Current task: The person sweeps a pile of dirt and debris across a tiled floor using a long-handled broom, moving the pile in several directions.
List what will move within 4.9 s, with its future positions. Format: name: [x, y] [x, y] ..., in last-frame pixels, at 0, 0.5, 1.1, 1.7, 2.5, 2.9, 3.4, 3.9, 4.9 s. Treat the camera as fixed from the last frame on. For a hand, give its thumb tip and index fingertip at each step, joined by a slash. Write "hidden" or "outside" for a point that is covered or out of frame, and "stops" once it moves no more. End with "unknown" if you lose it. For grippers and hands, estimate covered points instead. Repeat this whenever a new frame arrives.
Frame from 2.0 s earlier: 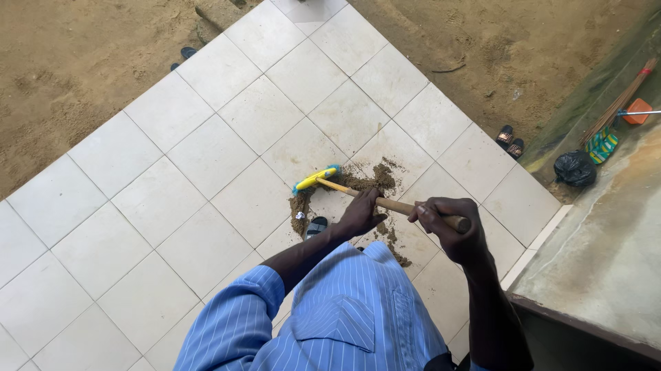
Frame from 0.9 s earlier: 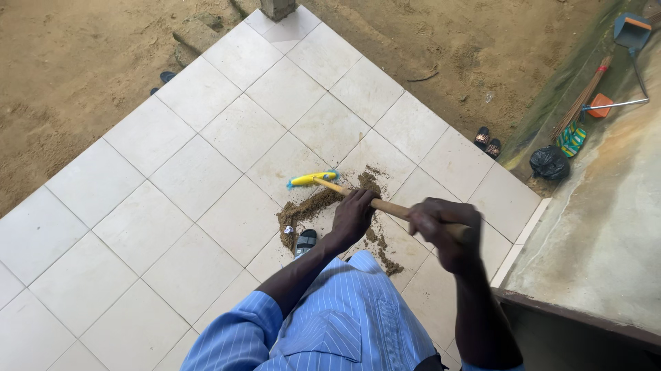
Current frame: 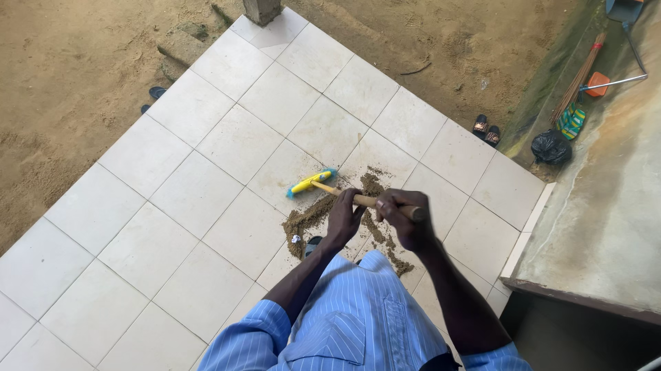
yellow and blue broom with wooden handle: [329, 190] [331, 174] [341, 160] [346, 166] [284, 144] [251, 136] [256, 152] [287, 188] [309, 207]
pile of brown dirt and debris: [318, 210] [322, 205] [318, 207] [314, 218] [337, 203] stops
left hand: [368, 204]/[362, 194] [374, 192]/[373, 187] [369, 168]/[366, 166] [372, 172]/[369, 169] [331, 163]/[328, 157] [274, 176]/[277, 170] [277, 192]/[280, 189] [303, 230]/[298, 224] [291, 243]/[296, 239]
right hand: [388, 202]/[385, 216] [390, 188]/[392, 205] [384, 159]/[390, 175] [394, 157]/[403, 174] [318, 119]/[319, 137] [198, 126]/[205, 134] [217, 168]/[225, 183] [229, 282]/[230, 303] [158, 174]/[151, 198]

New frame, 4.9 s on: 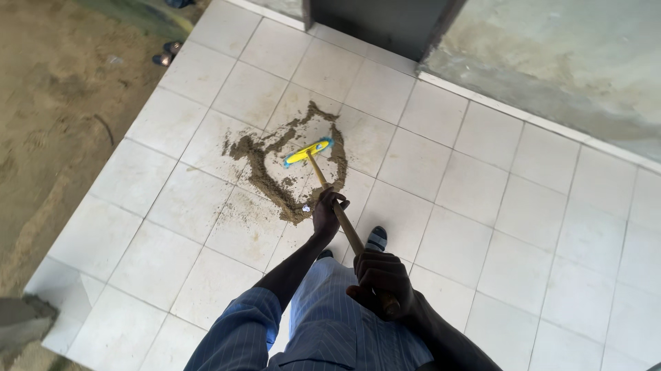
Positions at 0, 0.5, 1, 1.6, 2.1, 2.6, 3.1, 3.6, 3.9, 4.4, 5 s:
yellow and blue broom with wooden handle: [322, 179] [355, 174] [403, 187] [392, 222] [364, 227] [326, 209] [367, 201] [409, 181] [421, 159] [426, 145] [501, 125]
pile of brown dirt and debris: [289, 170] [289, 170] [289, 170] [327, 150] [308, 164] [290, 160] [300, 151] [332, 127] [362, 120] [382, 121] [443, 97]
left hand: [347, 203]/[342, 200] [370, 200]/[366, 197] [410, 211]/[405, 209] [406, 241]/[398, 241] [382, 244]/[377, 244] [347, 227]/[343, 226] [406, 219]/[398, 219] [431, 203]/[430, 202] [430, 177]/[432, 177] [421, 163]/[423, 161] [540, 131]/[533, 130]
right hand: [346, 293]/[368, 291] [350, 276]/[371, 281] [431, 289]/[448, 294] [462, 317]/[484, 320] [434, 312]/[448, 319] [369, 286]/[383, 291] [475, 266]/[478, 269] [528, 221]/[529, 233] [533, 182]/[537, 194] [525, 173]/[540, 176] outside

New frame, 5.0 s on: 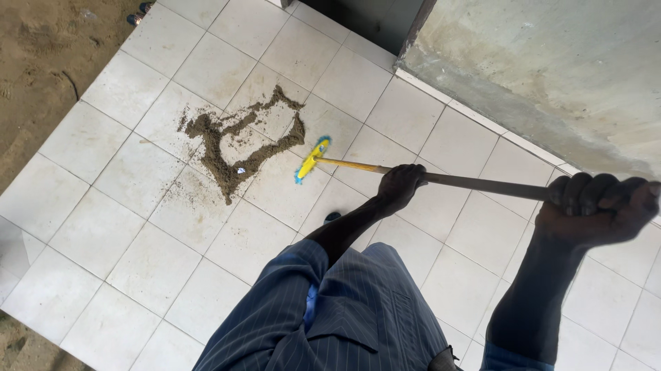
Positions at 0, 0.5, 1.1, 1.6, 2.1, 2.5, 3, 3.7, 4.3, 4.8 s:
yellow and blue broom with wooden handle: [370, 168] [319, 145] [331, 141] [355, 149] [333, 169] [297, 192] [227, 210] [114, 113] [139, 126] [171, 158]
pile of brown dirt and debris: [244, 142] [232, 121] [261, 125] [234, 154] [234, 154] [234, 154] [234, 154] [234, 154] [207, 172] [210, 171]
left hand: [425, 179]/[419, 175] [348, 164]/[349, 163] [364, 145]/[360, 143] [389, 152]/[381, 153] [358, 176]/[349, 168] [310, 186]/[303, 180] [219, 211]/[213, 220] [173, 108]/[174, 119] [192, 130]/[198, 146] [224, 163]/[227, 181]
right hand: [658, 196]/[602, 210] [443, 162]/[434, 184] [370, 152]/[390, 156] [423, 162]/[439, 166] [370, 171]/[389, 177] [312, 185]/[293, 171] [244, 216]/[237, 199] [163, 142]/[150, 133] [192, 152]/[175, 152] [214, 186]/[197, 173]

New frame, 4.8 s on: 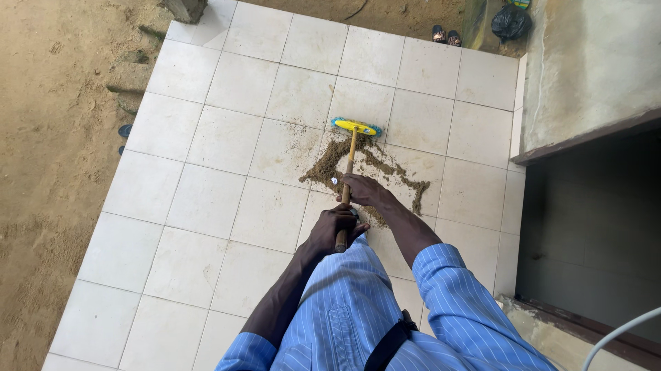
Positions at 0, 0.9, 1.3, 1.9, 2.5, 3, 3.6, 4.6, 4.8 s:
yellow and blue broom with wooden handle: [350, 165] [345, 200] [375, 131] [389, 109] [352, 152] [345, 174] [454, 157] [382, 175] [356, 176]
left hand: [364, 227]/[348, 234] [362, 291]/[339, 283] [396, 199]/[380, 196] [399, 141]/[381, 150] [336, 190]/[318, 196] [318, 233]/[296, 232] [446, 205]/[430, 201] [351, 226]/[337, 223] [315, 223]/[299, 221]
right hand: [337, 202]/[343, 180] [334, 220]/[340, 214] [360, 159]/[367, 157] [363, 143]/[376, 141] [327, 176]/[336, 179] [319, 195]/[328, 201] [418, 176]/[426, 179] [353, 188]/[359, 194] [330, 189]/[335, 196]

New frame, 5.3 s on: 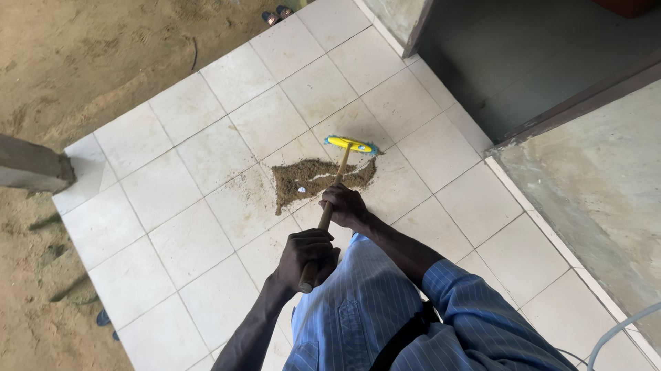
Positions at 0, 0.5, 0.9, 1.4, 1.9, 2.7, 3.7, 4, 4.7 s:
yellow and blue broom with wooden handle: [340, 175] [381, 106] [389, 89] [368, 112] [309, 161] [295, 159] [312, 164] [310, 162] [293, 173]
pile of brown dirt and debris: [313, 178] [317, 147] [319, 132] [306, 137] [279, 156] [296, 166] [325, 174] stops
left hand: [333, 258]/[329, 256] [392, 165]/[381, 168] [399, 137]/[389, 140] [367, 167]/[363, 163] [286, 222]/[279, 222] [281, 245]/[267, 250] [345, 214]/[339, 225] [340, 226]/[331, 240] [335, 229]/[323, 241]
right hand: [322, 204]/[326, 203] [366, 139]/[370, 139] [373, 129]/[376, 125] [353, 142]/[361, 141] [299, 183]/[306, 186] [282, 185]/[290, 185] [307, 185]/[311, 182] [303, 186]/[309, 184] [297, 200]/[301, 198]

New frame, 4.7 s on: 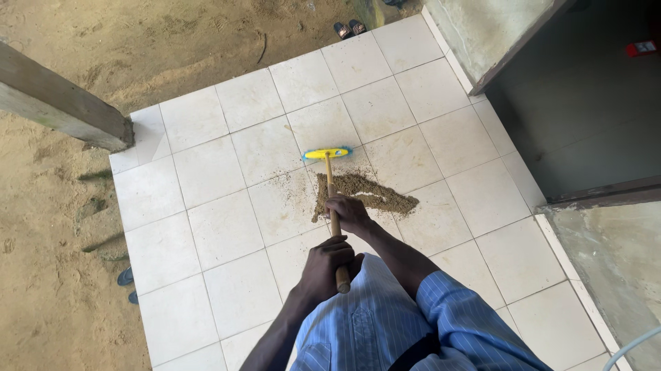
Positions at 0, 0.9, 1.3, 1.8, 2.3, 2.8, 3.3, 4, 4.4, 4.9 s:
yellow and blue broom with wooden handle: [330, 185] [362, 162] [384, 138] [420, 94] [379, 108] [375, 88] [376, 92] [325, 147] [301, 175] [388, 165]
pile of brown dirt and debris: [358, 193] [312, 158] [317, 146] [339, 141] [352, 133] [364, 126] [357, 157] [344, 168] [328, 176] [351, 168]
left hand: [361, 256]/[346, 265] [319, 212]/[315, 211] [330, 181]/[325, 179] [387, 141]/[383, 139] [376, 135]/[366, 145] [394, 121]/[386, 128] [388, 136]/[383, 144] [315, 204]/[302, 209] [266, 239]/[263, 244] [358, 223]/[349, 222]
right hand: [326, 212]/[331, 210] [346, 184]/[352, 184] [363, 167]/[365, 169] [395, 129]/[411, 119] [349, 145]/[361, 144] [351, 128]/[362, 128] [372, 134]/[367, 120] [319, 180]/[321, 177] [286, 208]/[296, 205] [366, 189]/[373, 190]

